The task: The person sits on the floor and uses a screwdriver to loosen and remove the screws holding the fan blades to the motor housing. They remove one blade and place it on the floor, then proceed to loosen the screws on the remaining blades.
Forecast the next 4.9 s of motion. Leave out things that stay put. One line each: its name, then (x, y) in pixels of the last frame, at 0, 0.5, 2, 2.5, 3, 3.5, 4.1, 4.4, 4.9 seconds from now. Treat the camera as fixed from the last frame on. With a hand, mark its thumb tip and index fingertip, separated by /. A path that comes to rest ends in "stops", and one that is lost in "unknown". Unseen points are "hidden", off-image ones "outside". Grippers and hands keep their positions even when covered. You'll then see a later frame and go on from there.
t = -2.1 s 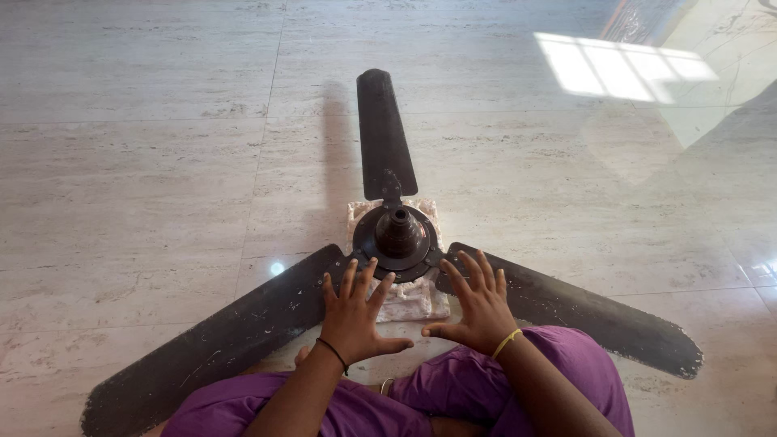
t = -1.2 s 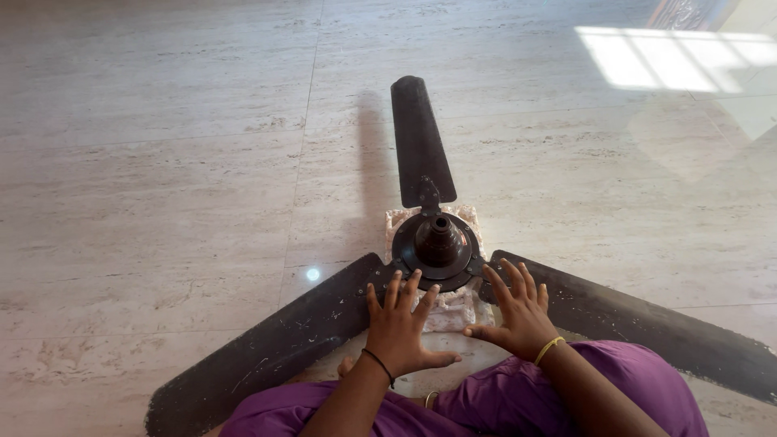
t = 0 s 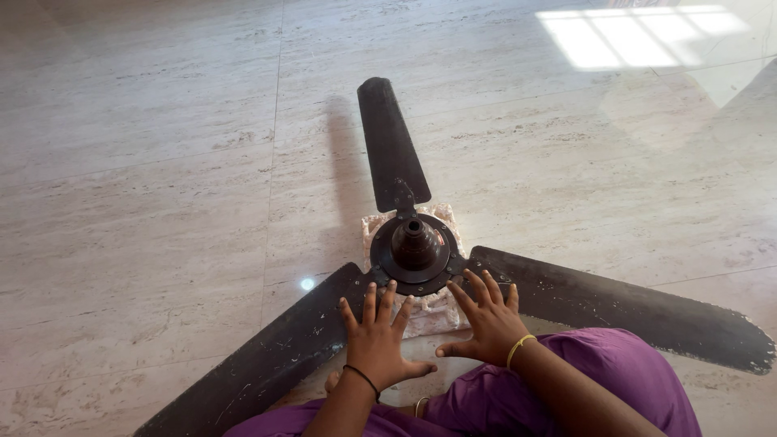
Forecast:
left hand: (433, 371)/(407, 300) (433, 370)/(408, 297) (427, 364)/(400, 295) (426, 366)/(402, 297) (427, 368)/(401, 299) (425, 368)/(404, 297) (424, 370)/(402, 301) (414, 362)/(388, 315) (405, 361)/(388, 332)
right hand: (439, 353)/(452, 283) (437, 356)/(447, 288) (431, 352)/(441, 302) (425, 348)/(428, 302) (419, 344)/(434, 290) (418, 346)/(436, 291) (418, 352)/(433, 292) (428, 340)/(433, 312) (458, 355)/(457, 354)

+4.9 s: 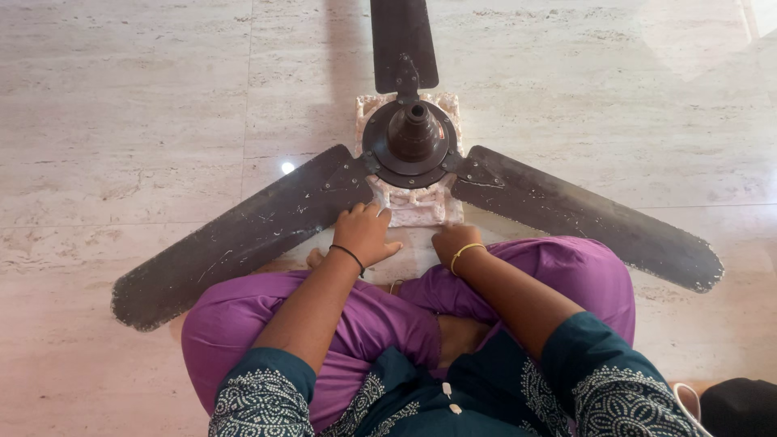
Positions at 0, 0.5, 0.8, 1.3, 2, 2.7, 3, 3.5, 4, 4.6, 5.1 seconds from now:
dark-handled screwdriver: hidden hidden hidden (431, 270) (416, 225) (408, 146) (399, 153) (396, 153) (390, 156) hidden hidden
left hand: (398, 247)/(384, 219) (397, 244)/(386, 224) (391, 230)/(379, 208) (389, 236)/(374, 214) (379, 250)/(365, 231) (360, 220)/(335, 154) (361, 220)/(335, 153) (357, 212)/(327, 149) (275, 180)/(242, 167) (295, 200)/(272, 195) (300, 200)/(276, 192)
right hand: (446, 250)/(445, 248) (471, 259)/(478, 234) (463, 263)/(462, 251) (447, 268)/(438, 254) (414, 229)/(423, 218) (409, 152)/(410, 138) (404, 158)/(403, 146) (403, 159)/(400, 145) (414, 158)/(417, 154) (389, 152)/(401, 156) (389, 149)/(400, 155)

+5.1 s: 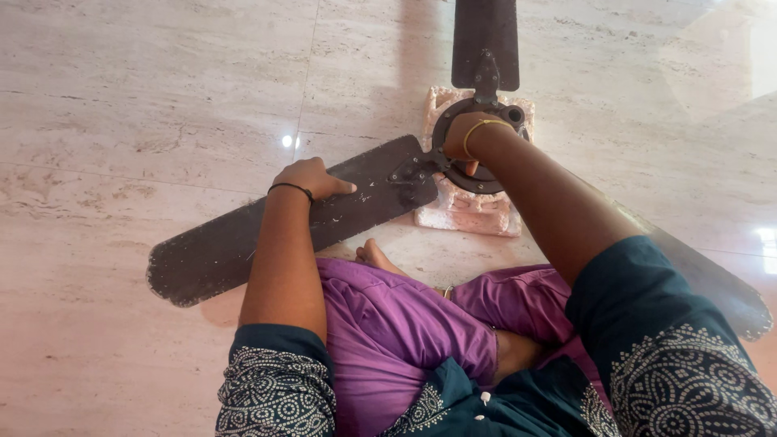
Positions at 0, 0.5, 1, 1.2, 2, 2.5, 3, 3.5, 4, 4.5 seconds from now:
dark-handled screwdriver: hidden hidden (466, 155) (463, 159) (461, 160) (455, 160) (448, 159) (464, 151) (463, 149) (450, 149)
left hand: (353, 193)/(322, 180) (351, 191)/(321, 185) (352, 189)/(321, 182) (352, 188)/(322, 182) (353, 193)/(322, 183) (355, 194)/(327, 186) (376, 171)/(350, 163) (463, 158)/(465, 150) (463, 160)/(482, 145) (459, 150)/(452, 149)
right hand: (458, 153)/(465, 161) (475, 166)/(484, 167) (478, 160)/(477, 157) (474, 158)/(477, 155) (459, 149)/(481, 161) (474, 169)/(482, 172) (441, 156)/(455, 149) (450, 157)/(462, 137) (447, 152)/(467, 136) (523, 303)/(520, 272)

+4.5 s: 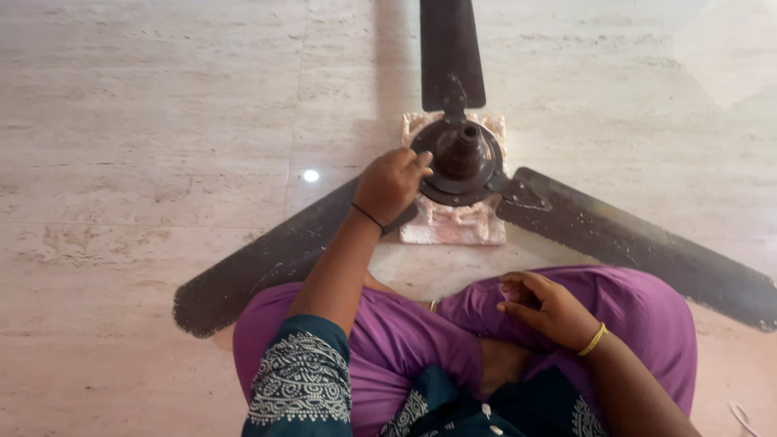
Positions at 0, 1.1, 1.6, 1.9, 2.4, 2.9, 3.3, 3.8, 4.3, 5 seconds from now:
dark-handled screwdriver: (419, 168) (434, 174) (436, 170) (434, 173) (430, 177) (429, 174) (429, 173) (430, 172) (427, 174) (423, 176)
left hand: (427, 168)/(421, 168) (431, 178)/(443, 159) (445, 176)/(437, 158) (432, 172)/(441, 147) (441, 176)/(435, 156) (445, 173)/(435, 158) (444, 171)/(444, 156) (441, 165)/(435, 158) (438, 170)/(451, 171) (444, 165)/(435, 169)
right hand: (503, 311)/(501, 280) (476, 313)/(477, 294) (475, 313)/(478, 294) (473, 304)/(474, 279) (472, 241)/(481, 207) (467, 260)/(476, 216) (466, 259)/(477, 214) (466, 260)/(476, 215) (465, 262)/(472, 221) (464, 261)/(471, 219)

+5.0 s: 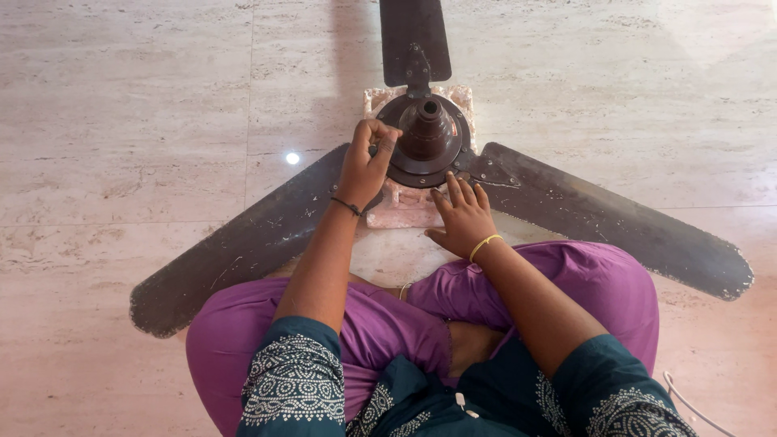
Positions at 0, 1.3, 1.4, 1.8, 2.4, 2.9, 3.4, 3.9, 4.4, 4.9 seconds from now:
dark-handled screwdriver: (373, 149) hidden hidden (381, 149) (373, 150) (360, 152) (338, 194) (333, 204) (336, 208) (340, 208)
left hand: (393, 136)/(386, 140) (393, 142)/(392, 161) (385, 147)/(390, 155) (405, 145)/(406, 132) (407, 147)/(376, 151) (384, 128)/(373, 129) (385, 166)/(393, 157) (381, 168)/(387, 165) (387, 169)/(385, 165) (390, 168)/(387, 167)

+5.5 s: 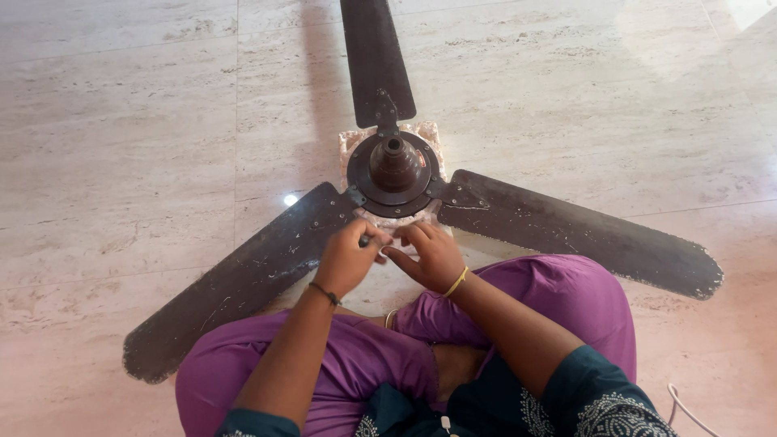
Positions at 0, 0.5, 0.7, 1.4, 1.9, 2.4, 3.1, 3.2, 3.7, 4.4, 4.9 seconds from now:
dark-handled screwdriver: (361, 245) (355, 296) (359, 291) (364, 284) (364, 285) (365, 287) (362, 287) (361, 290) (358, 292) (346, 256) (347, 260)
small metal screw: (385, 246) (389, 263) (389, 257) (389, 253) (388, 256) (385, 257) (388, 248) (389, 249) hidden hidden hidden
left hand: (383, 240)/(380, 239) (383, 260)/(384, 264) (386, 254)/(388, 255) (380, 251)/(379, 251) (381, 253)/(380, 253) (381, 252)/(379, 254) (383, 246)/(381, 248) (384, 244)/(383, 247) (375, 239)/(380, 243) (361, 232)/(361, 237) (360, 248)/(354, 229)
right hand: (388, 256)/(396, 234) (389, 267)/(389, 255) (392, 261)/(389, 247) (389, 260)/(388, 247) (388, 266)/(387, 254) (388, 265)/(386, 252) (390, 260)/(390, 245) (396, 260)/(395, 245) (422, 250)/(426, 242) (420, 250)/(426, 242) (415, 257)/(419, 250)

